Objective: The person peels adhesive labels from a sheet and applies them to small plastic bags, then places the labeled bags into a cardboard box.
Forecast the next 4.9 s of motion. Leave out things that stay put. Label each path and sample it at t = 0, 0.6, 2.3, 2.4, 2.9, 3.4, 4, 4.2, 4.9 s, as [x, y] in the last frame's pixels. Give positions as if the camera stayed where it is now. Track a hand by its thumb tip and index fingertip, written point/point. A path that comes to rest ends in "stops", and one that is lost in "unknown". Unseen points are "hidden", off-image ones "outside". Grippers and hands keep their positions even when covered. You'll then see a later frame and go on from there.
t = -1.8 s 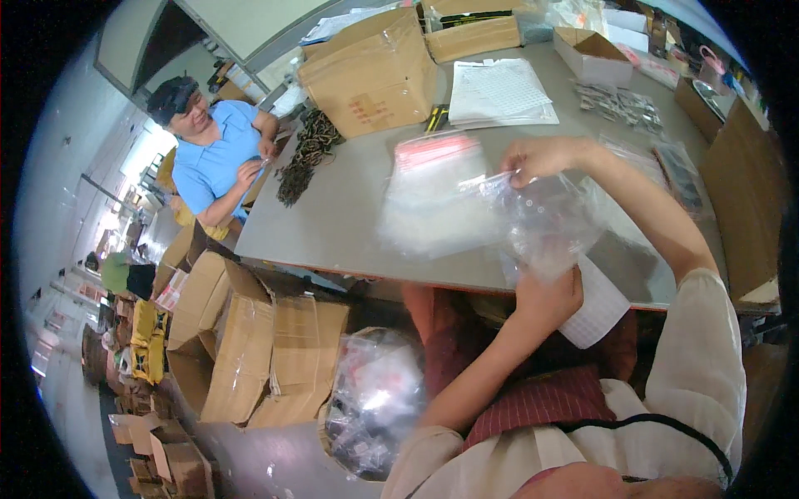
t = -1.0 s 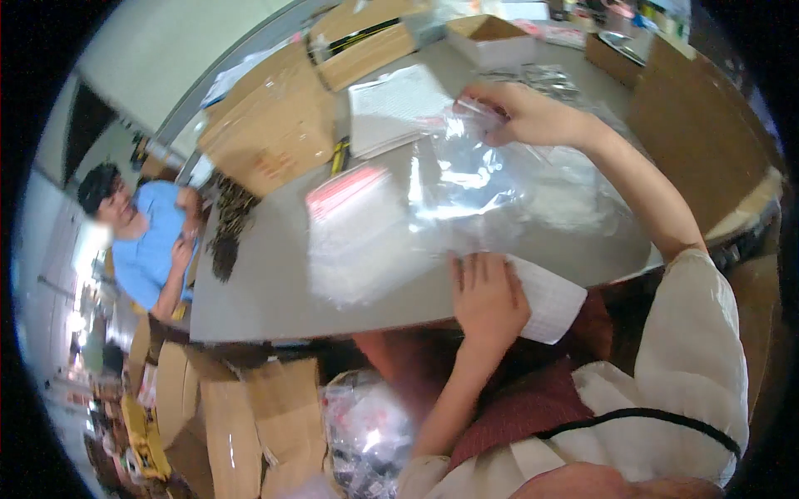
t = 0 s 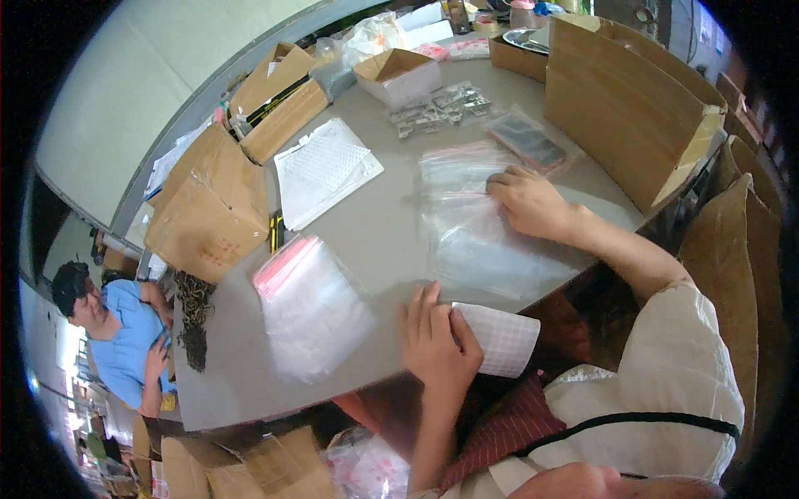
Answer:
white sheet of adhesive labels: [498, 339] [500, 340] [499, 340] [496, 338] [485, 343] [505, 317] [431, 312] [438, 306] [439, 311]
bunch of clear zip bags: [474, 187] [481, 212] [524, 174] [551, 146] [650, 50] hidden hidden hidden hidden
left hand: [452, 312]/[449, 310] [452, 314]/[450, 310] [456, 311]/[453, 306] [451, 312]/[448, 306] [438, 318]/[435, 310] [460, 284]/[450, 270] [395, 296]/[389, 295] [405, 297]/[394, 288] [412, 306]/[390, 288]
right hand: [509, 204]/[501, 196] [508, 186]/[497, 160] [535, 157]/[515, 138] [559, 133]/[534, 109] [654, 41]/[648, 22] [527, 121]/[466, 56] [430, 276]/[424, 267] [437, 263]/[427, 249] [423, 271]/[422, 269]

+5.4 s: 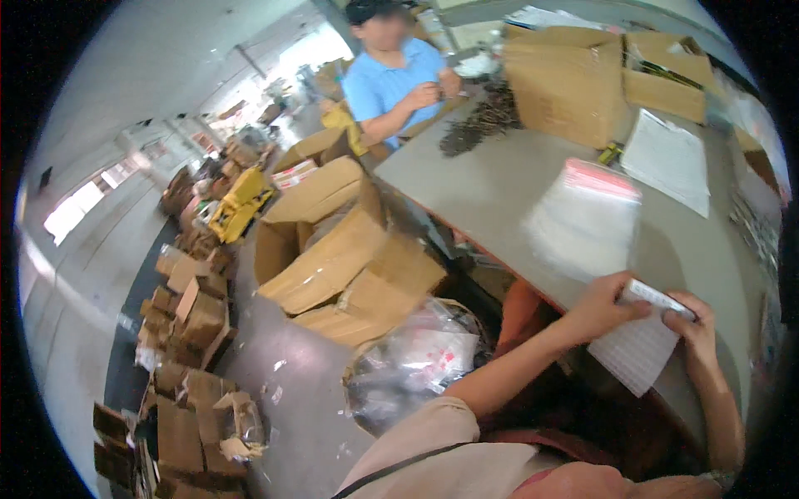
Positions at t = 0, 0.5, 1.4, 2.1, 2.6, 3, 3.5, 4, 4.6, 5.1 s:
white sheet of adhesive labels: [638, 339] [635, 329] [631, 328] [628, 346] [631, 323] [628, 323] [627, 326] [625, 338] [626, 353] [631, 344]
clear zip bag: hidden hidden hidden hidden hidden hidden [649, 267] [651, 275] [691, 296] [707, 322]
left hand: [647, 312]/[644, 290] [636, 307]/[634, 287] [626, 292]/[624, 292] [634, 313]/[633, 302] [628, 286]/[626, 276] [625, 287]/[625, 282] [623, 287]/[622, 284] [625, 309]/[626, 298] [632, 322]/[642, 300] [633, 315]/[630, 300]
right hand: [666, 318]/[666, 299] [656, 308]/[651, 296] [656, 314]/[649, 313] [568, 224]/[561, 191] [633, 232]/[628, 203] [669, 293]/[670, 281] [665, 300]/[665, 287] [664, 257]/[663, 265] [672, 267]/[678, 262] [693, 270]/[699, 257]

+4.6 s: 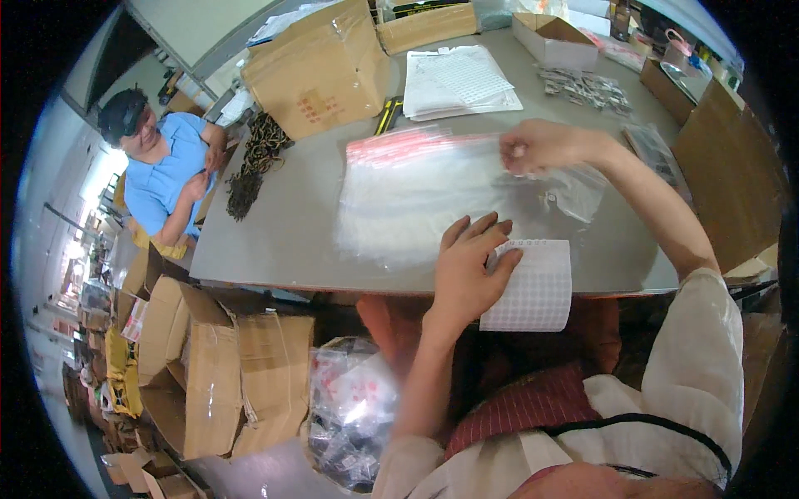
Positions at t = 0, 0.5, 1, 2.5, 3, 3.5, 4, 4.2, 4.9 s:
white sheet of adhesive labels: [529, 286] [528, 276] [535, 280] [517, 267] [532, 275] [536, 273] [536, 273] [539, 273] [522, 268]
clear zip bag: [559, 190] [590, 200] hidden hidden hidden hidden hidden hidden hidden
clear zip bag: hidden [523, 187] [547, 204] hidden hidden hidden hidden hidden hidden
clear zip bag: hidden hidden hidden hidden [493, 196] [536, 193] [578, 213] hidden hidden
clear zip bag: hidden hidden hidden hidden hidden hidden [509, 186] [553, 203] hidden
left hand: [516, 255]/[511, 229] [512, 250]/[500, 238] [519, 251]/[507, 240] [481, 234]/[471, 214] [503, 242]/[495, 221] [506, 241]/[494, 225] [501, 241]/[489, 230] [506, 243]/[495, 234] [494, 239]/[486, 216]
right hand: [522, 177]/[526, 169] [546, 166]/[545, 151] [492, 176]/[472, 167] [503, 147]/[503, 139] [496, 175]/[502, 177] [501, 168]/[502, 163] [536, 168]/[537, 150] [500, 166]/[495, 152] [504, 170]/[494, 142]

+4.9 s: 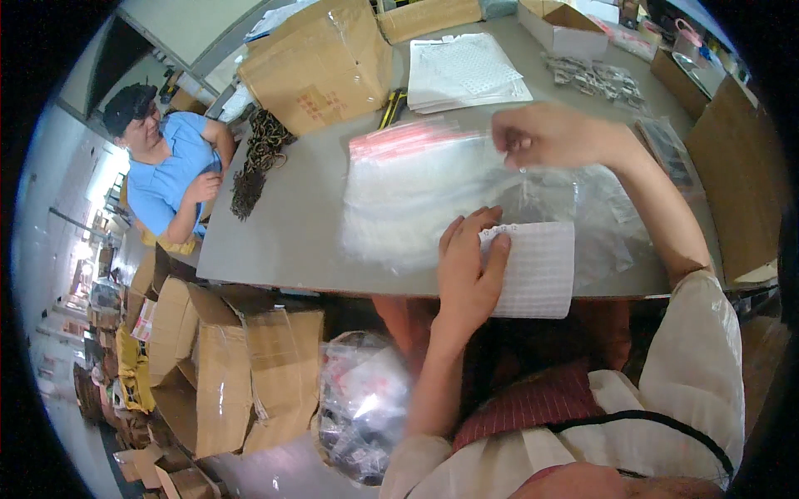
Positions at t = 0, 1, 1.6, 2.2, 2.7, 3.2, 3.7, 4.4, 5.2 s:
white sheet of adhesive labels: [532, 269] [516, 281] [520, 270] [531, 276] [539, 287] [537, 279] [541, 287] [527, 270] [526, 269]
clear zip bag: hidden hidden hidden [513, 194] [556, 206] hidden hidden hidden hidden
clear zip bag: hidden hidden hidden hidden hidden [517, 193] [563, 212] hidden hidden
left hand: [504, 239]/[496, 215] [454, 236]/[466, 227] [472, 236]/[481, 221] [489, 234]/[485, 214] [501, 242]/[502, 223] [492, 239]/[488, 226] [504, 239]/[504, 218] [475, 237]/[473, 218] [473, 232]/[476, 217]
right hand: [514, 167]/[504, 137] [492, 235]/[470, 227] [519, 174]/[515, 166] [532, 171]/[546, 162] [483, 183]/[480, 175] [532, 180]/[541, 155] [490, 182]/[472, 170] [502, 230]/[492, 206] [508, 161]/[505, 152]

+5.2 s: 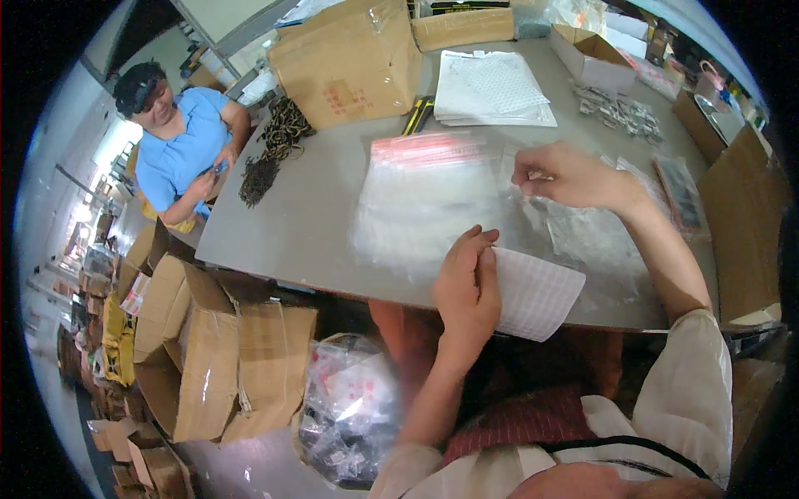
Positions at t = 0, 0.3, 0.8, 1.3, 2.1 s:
white sheet of adhesive labels: [534, 293] [541, 303] [538, 332] [534, 324] [555, 334]
clear zip bag: [562, 218] [584, 233] [598, 256] hidden hidden
clear zip bag: hidden hidden [503, 220] [563, 245] [601, 261]
left hand: [486, 251]/[491, 236] [497, 258]/[497, 249] [519, 276]/[520, 273] [503, 268]/[504, 266] [532, 271]/[535, 265]
right hand: [528, 185]/[525, 175] [551, 190]/[556, 184] [502, 213]/[513, 201] [510, 212]/[515, 214] [516, 196]/[525, 183]

